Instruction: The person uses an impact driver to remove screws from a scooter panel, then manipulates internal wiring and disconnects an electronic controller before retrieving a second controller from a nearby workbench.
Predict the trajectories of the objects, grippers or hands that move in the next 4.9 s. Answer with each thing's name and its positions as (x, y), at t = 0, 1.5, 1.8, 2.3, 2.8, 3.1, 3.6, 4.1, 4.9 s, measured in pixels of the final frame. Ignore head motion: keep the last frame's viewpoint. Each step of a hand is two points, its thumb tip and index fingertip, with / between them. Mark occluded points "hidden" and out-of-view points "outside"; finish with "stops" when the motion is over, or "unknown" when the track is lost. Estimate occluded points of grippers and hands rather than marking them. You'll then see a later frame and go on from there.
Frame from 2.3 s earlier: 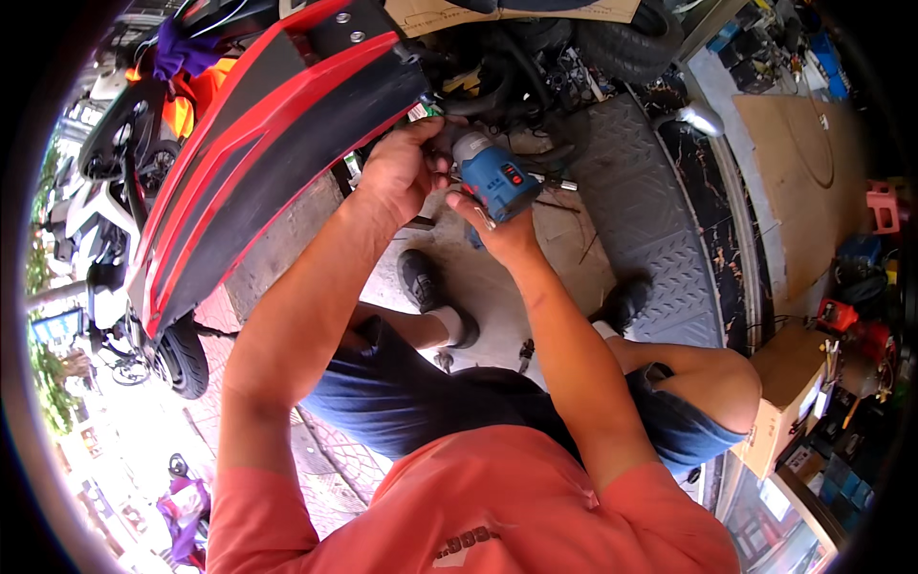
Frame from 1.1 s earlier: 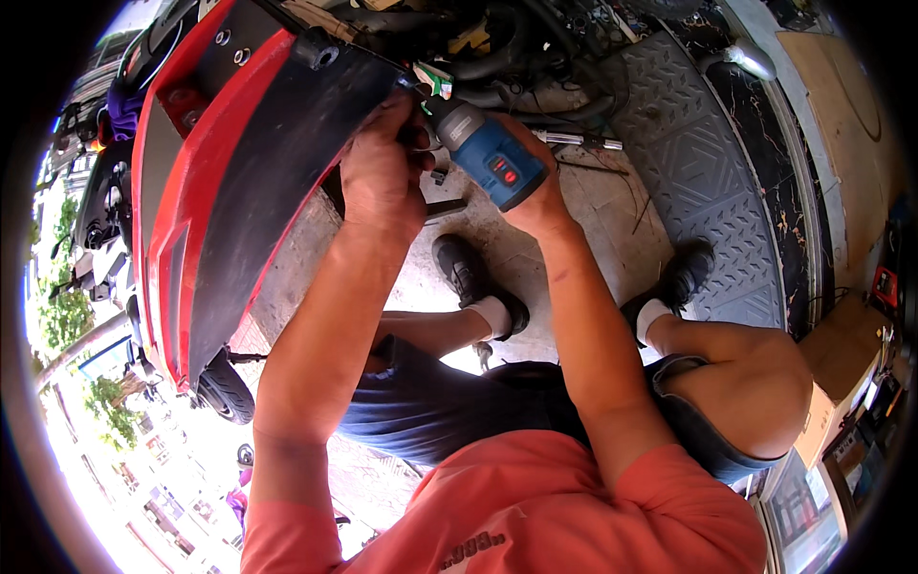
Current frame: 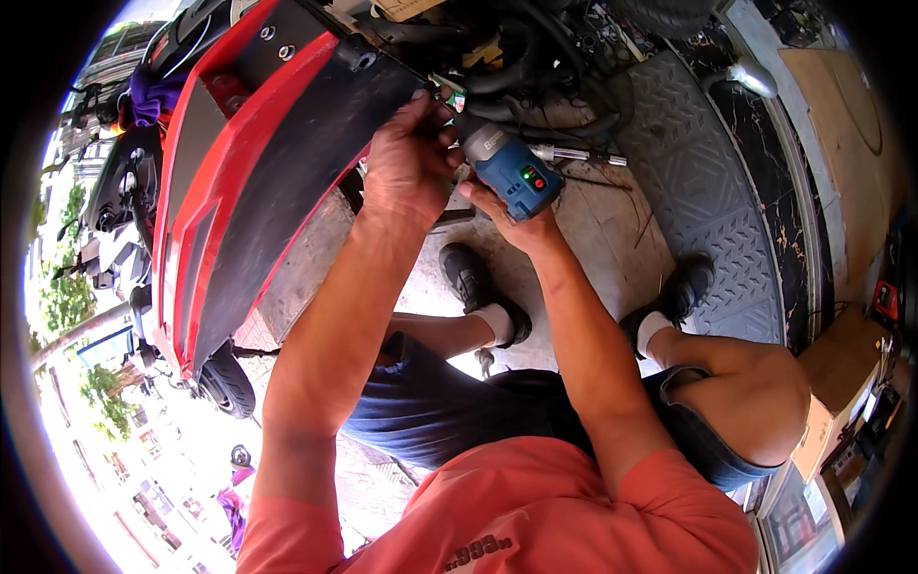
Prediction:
blue cordless impact driver: (509, 169) (610, 177) (586, 170) (540, 139) (519, 166) (520, 173) (546, 163) (602, 158) (664, 208)
small black bracket with screw: (357, 56) (357, 56) (357, 56) (357, 56) (357, 56) (357, 56) (372, 52) (423, 37) (503, 107)
small black bracket with screw: hidden (465, 99) (457, 117) (400, 132) (390, 136) (389, 128) (388, 82) (447, 75) hidden
left hand: (421, 94)/(429, 96) (444, 87)/(459, 89) (434, 105)/(444, 109) (377, 120)/(396, 121) (366, 125)/(386, 117) (363, 118)/(384, 113) (355, 62)/(407, 47) (415, 48)/(471, 45) (467, 83)/(500, 73)
right hand: (462, 189)/(469, 165) (555, 215)/(554, 179) (510, 214)/(513, 170) (465, 188)/(470, 144) (478, 184)/(472, 148) (477, 181)/(470, 161) (476, 188)/(486, 177) (527, 191)/(517, 155) (592, 243)/(592, 182)

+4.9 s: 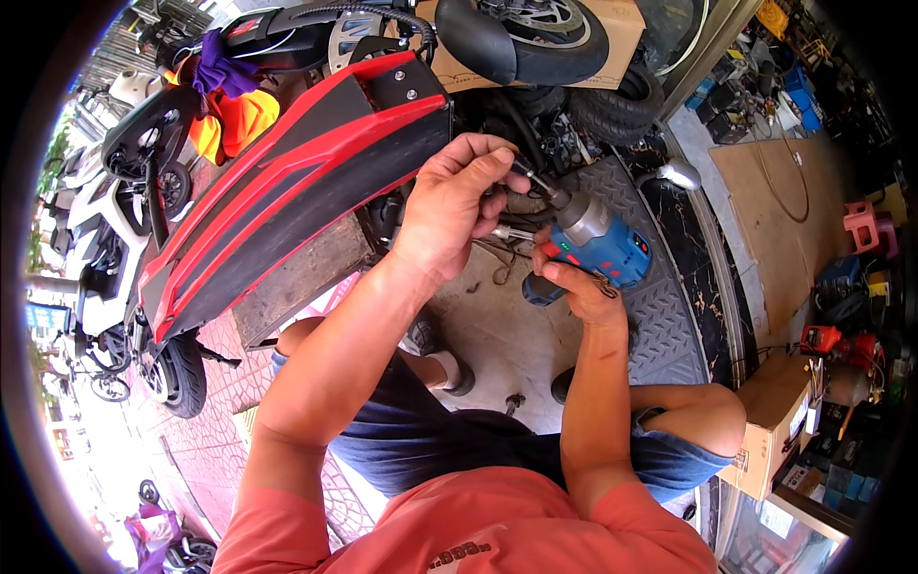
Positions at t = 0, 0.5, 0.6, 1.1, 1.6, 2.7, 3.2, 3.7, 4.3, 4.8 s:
blue cordless impact driver: (595, 247) (609, 251) (608, 251) (596, 252) (597, 253) (589, 247) (703, 282) (686, 337) (689, 298) (571, 266)
small black bracket with screw: (518, 165) (538, 167) (537, 167) (520, 165) (523, 166) (510, 170) (479, 282) (462, 264) (470, 251) (470, 251)
left hand: (502, 149)/(516, 149) (518, 151)/(526, 159) (517, 151)/(524, 159) (504, 146)/(509, 157) (509, 148)/(513, 160) (498, 150)/(501, 156) (486, 266)/(489, 276) (451, 266)/(446, 273) (452, 302)/(451, 309) (492, 246)/(484, 244)
right hand: (546, 270)/(549, 231) (548, 273)/(552, 240) (548, 270)/(550, 238) (541, 270)/(548, 232) (542, 270)/(547, 240) (547, 263)/(548, 230) (649, 291)/(640, 257) (638, 347)/(640, 322) (642, 315)/(648, 296) (564, 287)/(578, 266)

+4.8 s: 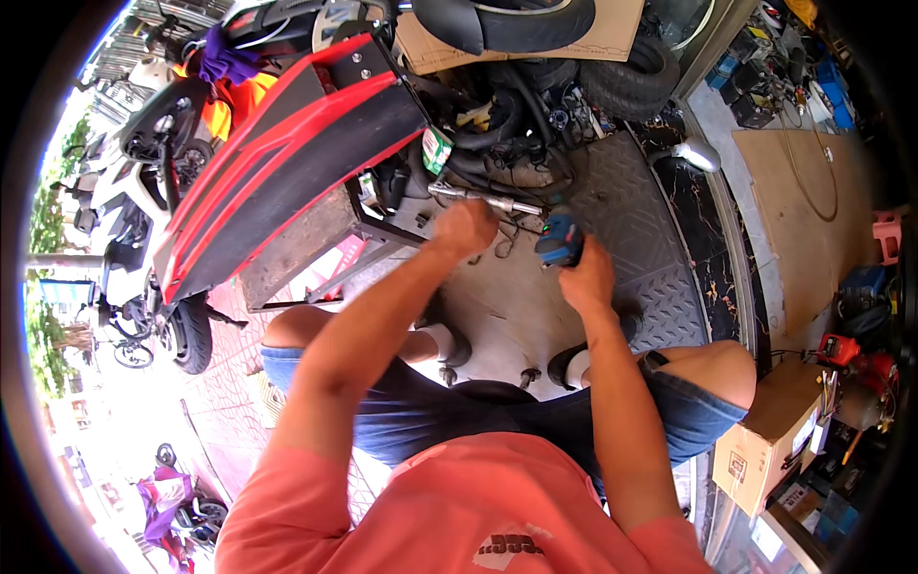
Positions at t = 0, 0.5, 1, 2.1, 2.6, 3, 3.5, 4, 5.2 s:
blue cordless impact driver: (561, 240) (544, 293) (548, 277) stops
black scooter cover panel: hidden hidden hidden (414, 52) (417, 61) (411, 53) (420, 64) (448, 51) (447, 4)
left hand: (491, 216)/(484, 214) (406, 71)/(373, 32) (424, 67)/(395, 18) (408, 88)/(387, 24) (407, 88)/(389, 22) (418, 89)/(387, 22) (429, 80)/(392, 27) (419, 88)/(408, 36) (411, 15)/(393, 33)
right hand: (564, 264)/(581, 243) (544, 310)/(564, 294) (526, 232)/(534, 226) (416, 78)/(413, 107) (415, 115)/(399, 57) (408, 110)/(406, 45) (429, 125)/(425, 77) (470, 78)/(467, 58) (458, 104)/(455, 86)

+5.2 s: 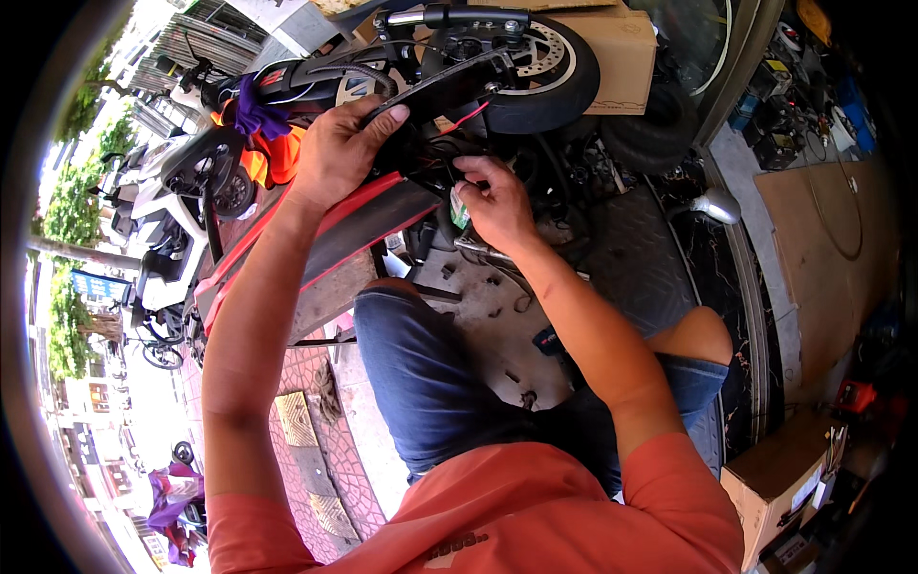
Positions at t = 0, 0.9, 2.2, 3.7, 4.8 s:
bundle of multicolored wires: (448, 155) (469, 165) (458, 165) (446, 151) (440, 156)
right hand: (463, 182)/(460, 164) (517, 141)/(510, 149) (428, 203)/(435, 215) (445, 159)/(443, 153) (524, 366)/(529, 340)

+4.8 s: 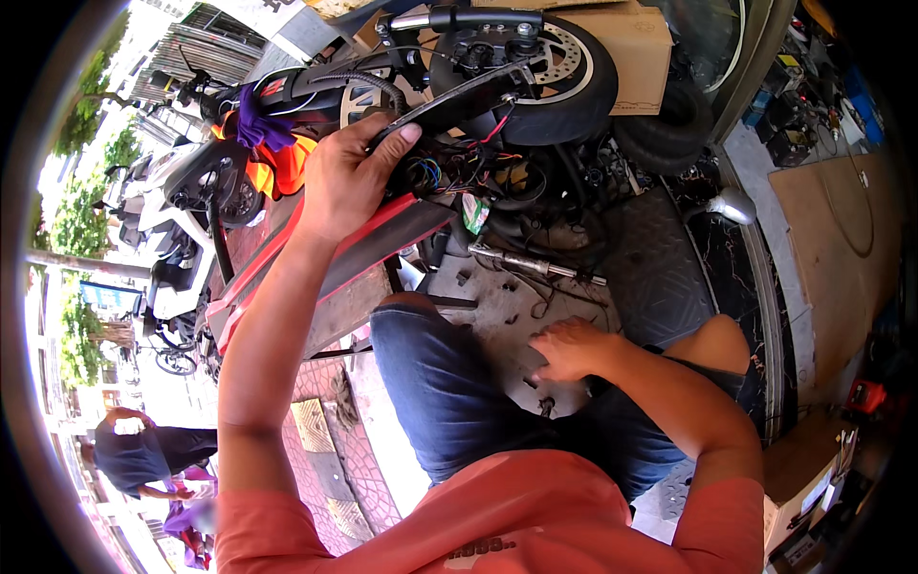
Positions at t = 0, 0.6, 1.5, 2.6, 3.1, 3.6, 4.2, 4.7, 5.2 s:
black scooter cover panel: (456, 103) (457, 102) (459, 108) (422, 82) (438, 84) (431, 85) (437, 89) (432, 104) (409, 111)
bundle of multicolored wires: (452, 172) (452, 172) (452, 172) (451, 159) (464, 154) (471, 155) (503, 176) (490, 189) (482, 212)
silver controller box: hidden hidden hidden hidden (454, 194) (501, 195) (534, 235) (501, 218) hidden
left hand: (414, 131)/(404, 141) (414, 131)/(407, 136) (416, 134)/(406, 134) (380, 69)/(400, 83) (392, 71)/(409, 89) (390, 70)/(408, 88) (395, 87)/(405, 100) (379, 96)/(390, 95) (342, 92)/(364, 78)
right hand: (543, 379)/(547, 351) (527, 362)/(533, 336) (526, 360)/(532, 336) (433, 192)/(426, 184) (478, 162)/(475, 160) (526, 139)/(521, 142) (555, 180)/(549, 185) (514, 213)/(517, 200) (500, 241)/(518, 228)

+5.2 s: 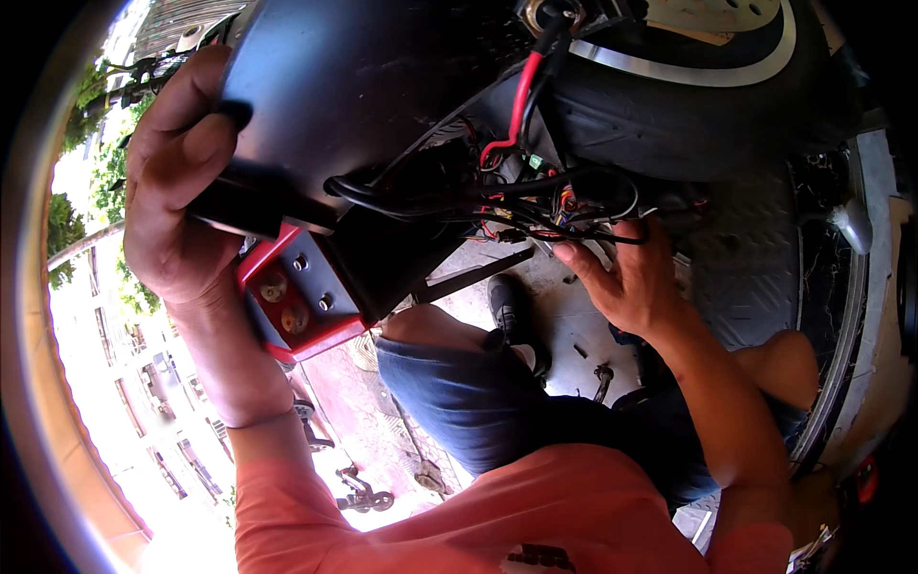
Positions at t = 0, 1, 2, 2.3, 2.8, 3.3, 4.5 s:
black scooter cover panel: (359, 79) (319, 95) (363, 95) (351, 109) (351, 122) (352, 111) (372, 82)
bundle of multicolored wires: (538, 204) (538, 211) (538, 206) (545, 197) (532, 199) (551, 173) (588, 222)
silver controller box: hidden hidden hidden (542, 265) (549, 257) (588, 220) hidden
left hand: (186, 137)/(246, 52) (146, 170)/(212, 49) (177, 129)/(232, 50) (225, 94)/(279, 53) (233, 83)/(270, 77) (228, 82)/(271, 92) (194, 97)/(258, 38)
right hand: (562, 251)/(592, 223) (552, 258)/(580, 203) (527, 254)/(531, 204) (521, 247)/(522, 217) (533, 226)/(538, 214) (579, 199)/(592, 181) (598, 279)/(611, 251)

